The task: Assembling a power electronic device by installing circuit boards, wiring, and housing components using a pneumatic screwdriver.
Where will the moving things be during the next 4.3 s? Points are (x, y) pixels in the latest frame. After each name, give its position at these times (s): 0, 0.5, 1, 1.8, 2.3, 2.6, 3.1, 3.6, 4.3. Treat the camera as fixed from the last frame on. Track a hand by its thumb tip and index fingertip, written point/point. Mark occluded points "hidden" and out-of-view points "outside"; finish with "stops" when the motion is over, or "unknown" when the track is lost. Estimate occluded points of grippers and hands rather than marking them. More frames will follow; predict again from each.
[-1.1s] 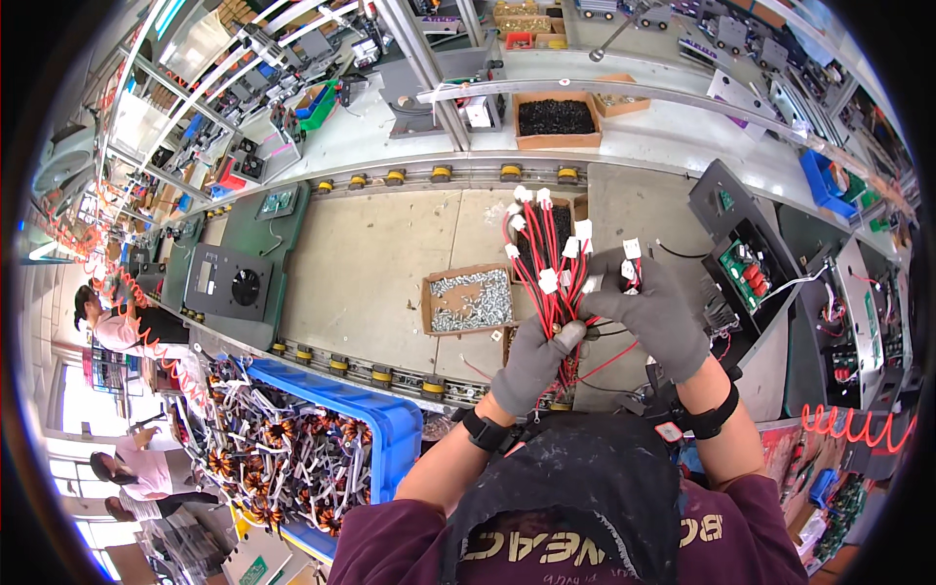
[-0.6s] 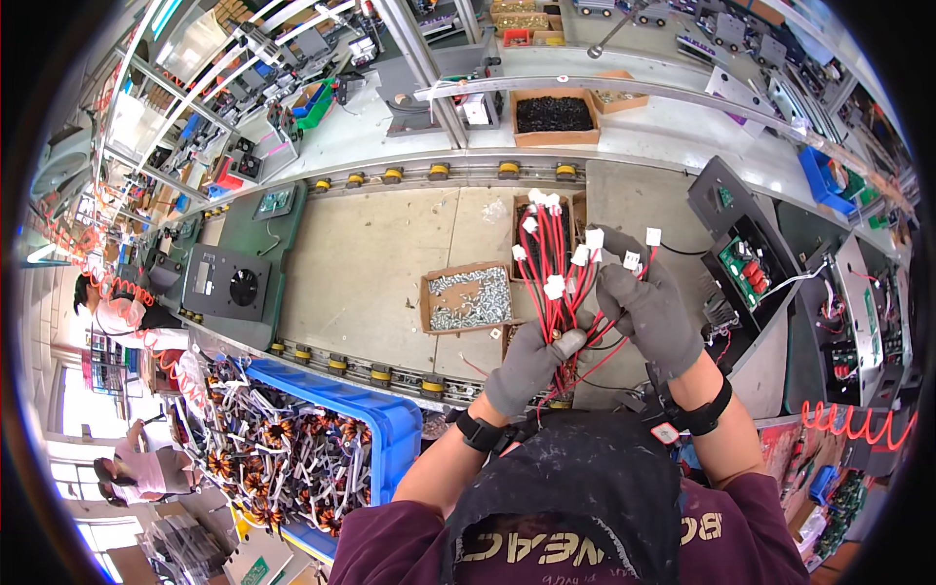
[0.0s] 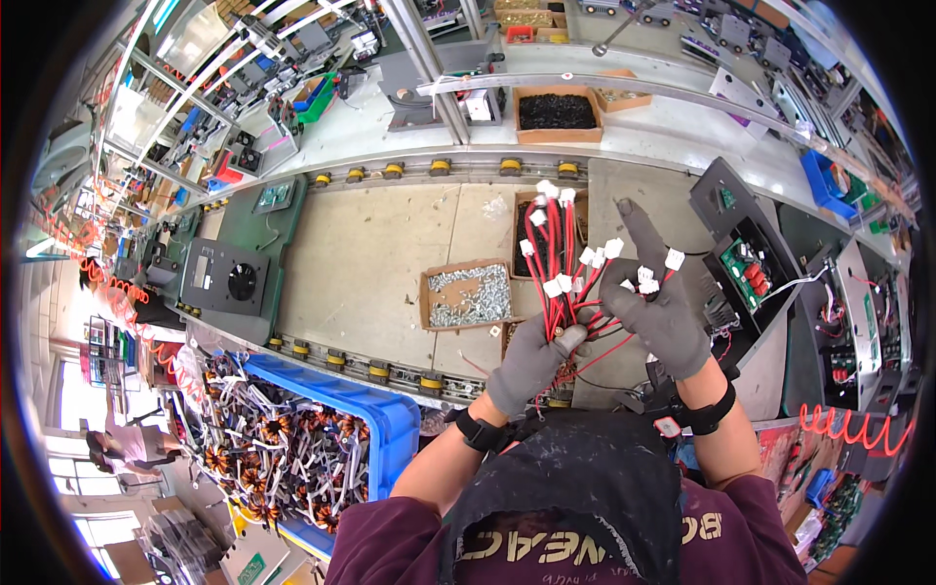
bundle of red wires with white connectors: (565, 310) (566, 312) (564, 317) (566, 328) (568, 326) (567, 328) (552, 339) (536, 345) (552, 341)
left hand: (581, 330)/(588, 312) (582, 331)/(588, 318) (579, 335)/(585, 319) (582, 346)/(590, 334) (583, 344)/(587, 331) (581, 347)/(588, 330) (566, 354)/(580, 321) (566, 340)/(568, 336) (575, 344)/(581, 338)
right hand: (614, 296)/(617, 218) (612, 283)/(623, 274) (620, 271)/(623, 273) (610, 295)/(621, 292) (598, 332)/(587, 289) (586, 354)/(569, 300) (611, 372)/(596, 350) (655, 288)/(633, 254) (628, 297)/(617, 272)

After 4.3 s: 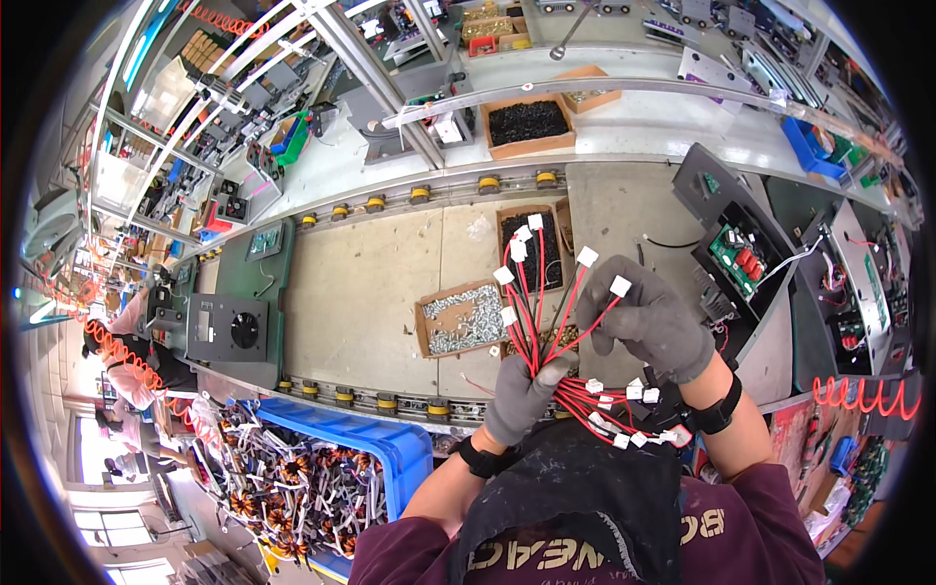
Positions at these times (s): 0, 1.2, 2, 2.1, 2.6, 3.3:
bundle of red wires with white connectors: (547, 358) (584, 366) (518, 278) (505, 265) (419, 262) (419, 262)
left hand: (561, 367)/(570, 357) (590, 382)/(587, 363) (473, 285)/(478, 279) (460, 272)/(463, 268) (458, 333)/(449, 319) (500, 572)/(493, 567)
right hand: (604, 319)/(592, 294) (594, 278)/(573, 263) (645, 281)/(629, 253) (654, 272)/(636, 251) (605, 316)/(594, 305) (598, 447)/(576, 429)

